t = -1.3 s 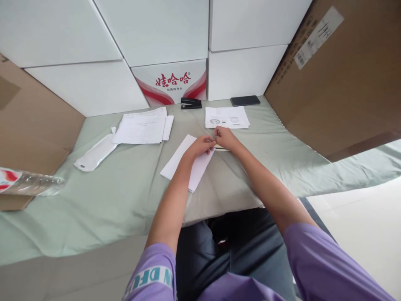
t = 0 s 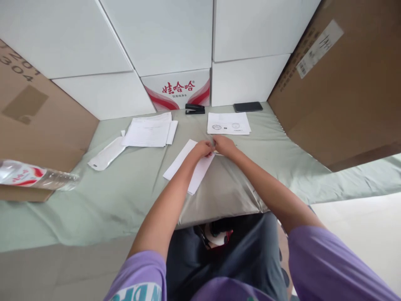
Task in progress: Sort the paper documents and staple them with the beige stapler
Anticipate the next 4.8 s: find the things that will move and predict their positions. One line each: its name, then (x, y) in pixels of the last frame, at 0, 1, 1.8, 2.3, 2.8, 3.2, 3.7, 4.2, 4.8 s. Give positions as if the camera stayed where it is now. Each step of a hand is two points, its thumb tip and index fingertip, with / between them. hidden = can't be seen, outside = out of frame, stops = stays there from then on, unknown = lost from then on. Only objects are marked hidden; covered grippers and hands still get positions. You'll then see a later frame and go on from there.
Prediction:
set of blank-backed white papers: (189, 166) (185, 165) (178, 136) (177, 137) (201, 118) (226, 121) (225, 122) stops
white document with printed text: (147, 132) (147, 132) (147, 132) (147, 132) (147, 132) (147, 132) (147, 132) (149, 131) (170, 137)
left hand: (214, 149)/(211, 149) (212, 154)/(208, 150) (153, 137)/(147, 131) (159, 133)/(160, 139) (165, 133)/(157, 129) (168, 134)/(164, 128) (175, 145)/(165, 137) (167, 145)/(164, 137) (175, 145)/(179, 144)
right hand: (214, 146)/(213, 146) (228, 134)/(222, 135) (202, 151)/(202, 135) (204, 147)/(195, 139) (221, 128)/(214, 110) (231, 129)/(223, 123) (229, 130)/(222, 116) (186, 155)/(182, 152) (189, 140)/(186, 143)

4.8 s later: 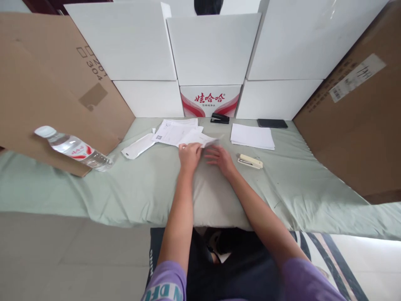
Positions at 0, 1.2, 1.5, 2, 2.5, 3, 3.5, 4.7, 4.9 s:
white document with printed text: (197, 140) (216, 126) (220, 135) (219, 136) (219, 136) (219, 134) (212, 136) (226, 126) (220, 130)
invoice sheet with QR code: (174, 132) (175, 131) (176, 133) (177, 135) (186, 141) (186, 147) (187, 147) (183, 140) (175, 141)
left hand: (201, 147)/(204, 147) (180, 141)/(181, 143) (177, 138)/(175, 147) (182, 142)/(179, 150) (188, 145)/(179, 150) (176, 144)/(170, 140) (172, 143)/(172, 142) (166, 134)/(169, 135) (162, 135)/(165, 134)
right hand: (217, 145)/(211, 148) (232, 145)/(233, 143) (234, 145)/(236, 146) (234, 147)/(236, 147) (234, 147)/(236, 148) (234, 146)/(235, 146) (228, 146)/(228, 144) (240, 142)/(242, 140) (236, 141)/(238, 139)

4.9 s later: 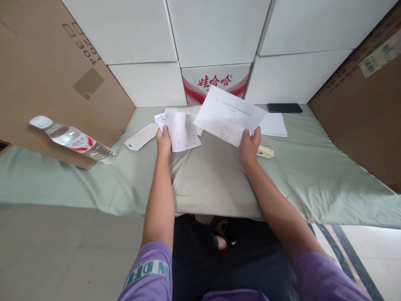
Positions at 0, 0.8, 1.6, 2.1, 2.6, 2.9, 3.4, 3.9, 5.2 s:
beige stapler: (264, 151) (264, 151) (264, 151) (264, 151) (264, 151) (264, 151) (264, 151) (264, 151) (254, 148)
white document with printed text: (229, 115) (208, 136) (211, 138) (208, 139) (199, 129) (198, 129) (199, 130) (199, 129) (218, 143)
invoice sheet with QR code: (179, 130) (206, 144) hidden hidden hidden hidden hidden hidden hidden
left hand: (165, 124)/(168, 124) (192, 139)/(191, 133) (197, 133)/(196, 133) (194, 133)/(192, 134) (183, 129)/(182, 130) (182, 129)/(180, 129) (184, 129)/(183, 130) (185, 130)/(183, 130) (201, 140)/(201, 138)
right hand: (246, 128)/(247, 125) (223, 139)/(227, 125) (225, 137)/(223, 139) (229, 133)/(223, 133) (228, 134)/(224, 140) (224, 136)/(223, 138) (224, 138)/(224, 140) (226, 136)/(225, 140) (248, 150)/(246, 150)

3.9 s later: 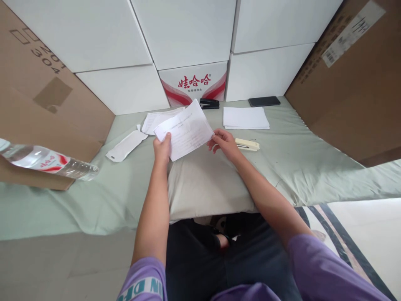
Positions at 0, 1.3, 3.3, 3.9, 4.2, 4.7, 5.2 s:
beige stapler: (247, 145) (240, 143) (236, 147) (234, 150) (235, 149) (236, 147) (237, 146)
white document with printed text: (184, 130) (206, 143) (201, 149) (202, 149) (203, 148) (205, 147) (209, 144)
left hand: (169, 133)/(168, 134) (189, 141)/(188, 140) (220, 140)/(218, 143) (232, 149)/(228, 155) unknown
right hand: (211, 135)/(211, 138) (235, 145)/(233, 146) (233, 149)/(233, 150) (232, 137)/(229, 135) (229, 140)/(229, 132) (233, 138)/(233, 133) (237, 131)/(234, 133)

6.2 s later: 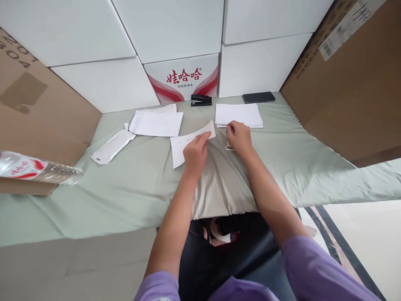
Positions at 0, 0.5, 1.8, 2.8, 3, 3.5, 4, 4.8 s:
white document with printed text: (191, 144) (194, 132) (237, 114) (231, 116) stops
set of faintly printed white forms: (159, 124) (159, 124) (159, 124) (161, 122) (162, 122) (168, 121) (175, 121) (187, 131)
left hand: (205, 142)/(211, 134) (169, 132)/(167, 124) (178, 130)/(185, 130) (172, 131)/(177, 143) (172, 131)/(177, 142) (174, 131)/(178, 140) (176, 131)/(180, 139) (168, 134)/(171, 139)
right hand: (228, 129)/(226, 129) (212, 138)/(211, 142) (242, 124)/(234, 116) (179, 132)/(174, 125) (182, 128)/(178, 122) (182, 129)/(181, 132) (185, 127)/(183, 128) (196, 102)/(195, 106)

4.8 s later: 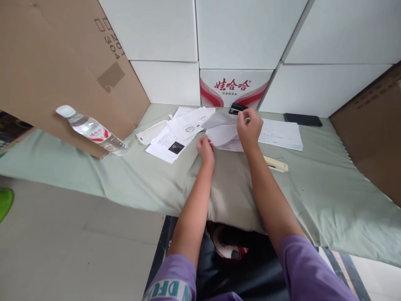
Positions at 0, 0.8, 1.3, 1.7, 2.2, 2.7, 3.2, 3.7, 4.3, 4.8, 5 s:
set of faintly printed white forms: (225, 136) (227, 138) (238, 141) (242, 141) (242, 146) (240, 146) (244, 141) (241, 139) (254, 125) stops
left hand: (206, 134)/(207, 140) (211, 140)/(208, 137) (212, 130)/(216, 134) (217, 135)/(218, 133) (217, 134)/(217, 134) (214, 132)/(214, 130) (220, 135)/(220, 134) (212, 134)/(212, 143) unknown
right hand: (244, 112)/(239, 115) (242, 139)/(250, 127) (257, 139)/(269, 116) (262, 141)/(257, 139) (261, 144)/(253, 143) (255, 145)/(249, 141) (259, 144)/(257, 138) (256, 144)/(256, 134) (264, 139)/(262, 142) stops

